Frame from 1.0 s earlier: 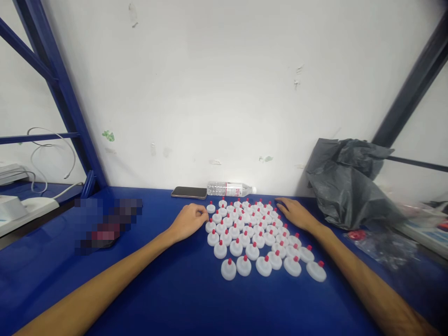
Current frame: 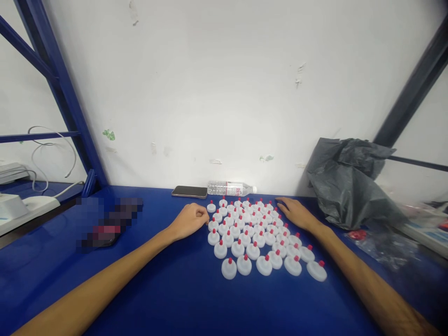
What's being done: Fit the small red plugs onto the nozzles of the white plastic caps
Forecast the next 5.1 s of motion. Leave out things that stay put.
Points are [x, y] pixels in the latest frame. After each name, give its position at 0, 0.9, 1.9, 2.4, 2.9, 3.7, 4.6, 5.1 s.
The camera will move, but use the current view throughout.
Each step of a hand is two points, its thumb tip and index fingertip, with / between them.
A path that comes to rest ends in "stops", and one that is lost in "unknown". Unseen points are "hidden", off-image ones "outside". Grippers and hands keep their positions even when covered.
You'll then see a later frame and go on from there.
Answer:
left hand: [206, 219]/[206, 226] [201, 211]/[200, 217] [202, 209]/[203, 214] [203, 208]/[203, 215] [204, 208]/[202, 216] stops

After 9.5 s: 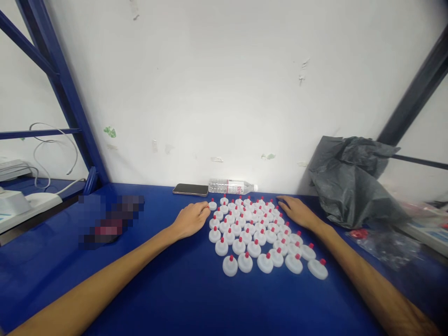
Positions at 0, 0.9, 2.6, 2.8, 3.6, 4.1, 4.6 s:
left hand: [208, 208]/[204, 219] [203, 198]/[203, 210] [204, 208]/[198, 218] [206, 212]/[209, 214] [206, 213]/[207, 220] stops

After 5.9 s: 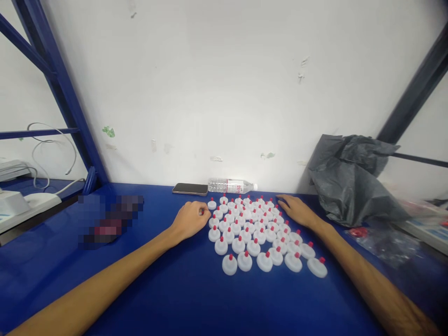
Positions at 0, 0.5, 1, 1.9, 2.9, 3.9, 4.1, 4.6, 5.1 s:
left hand: [205, 212]/[208, 219] [205, 212]/[208, 218] [205, 212]/[208, 218] [205, 212]/[208, 218] [205, 212]/[208, 218] [204, 214]/[205, 221] [203, 213]/[205, 221] [202, 208]/[204, 213] [207, 204]/[209, 208]

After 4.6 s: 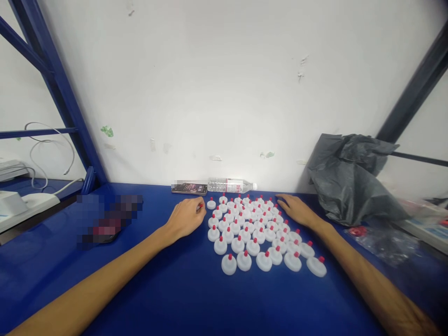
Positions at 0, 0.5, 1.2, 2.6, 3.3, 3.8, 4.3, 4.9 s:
white plastic nozzle cap: hidden [199, 209] [198, 205] [239, 219] [286, 190] [280, 203] [279, 207] [280, 209]
left hand: [201, 208]/[203, 212] [206, 204]/[208, 207] [205, 201]/[207, 202] [230, 218]/[227, 229] [197, 204]/[192, 209] [196, 215]/[199, 216] [198, 215]/[199, 217] [198, 213]/[201, 213]
right hand: [279, 200]/[275, 197] [279, 200]/[275, 197] [279, 200]/[276, 197] [237, 228]/[224, 212] [282, 190]/[279, 187] [277, 199]/[279, 200] [278, 202]/[279, 205] [283, 204]/[278, 204]

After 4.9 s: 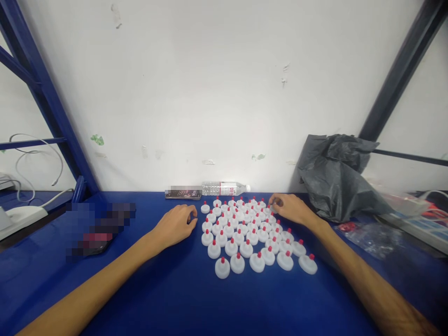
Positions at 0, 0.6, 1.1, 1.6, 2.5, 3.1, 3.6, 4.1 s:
white plastic nozzle cap: [206, 209] [206, 209] [197, 206] [223, 215] [231, 223] [283, 188] [284, 198] [282, 205]
left hand: [192, 218]/[195, 218] [201, 215]/[208, 203] [197, 201]/[201, 199] [215, 218]/[220, 216] [221, 225]/[226, 221] [185, 194]/[185, 203] [190, 208]/[195, 208] [188, 214]/[192, 217]
right hand: [275, 205]/[271, 205] [272, 193]/[272, 205] [275, 189]/[273, 198] [232, 232]/[227, 202] [229, 232]/[217, 217] [280, 188]/[277, 184] [284, 195]/[284, 196] [285, 202]/[284, 203]

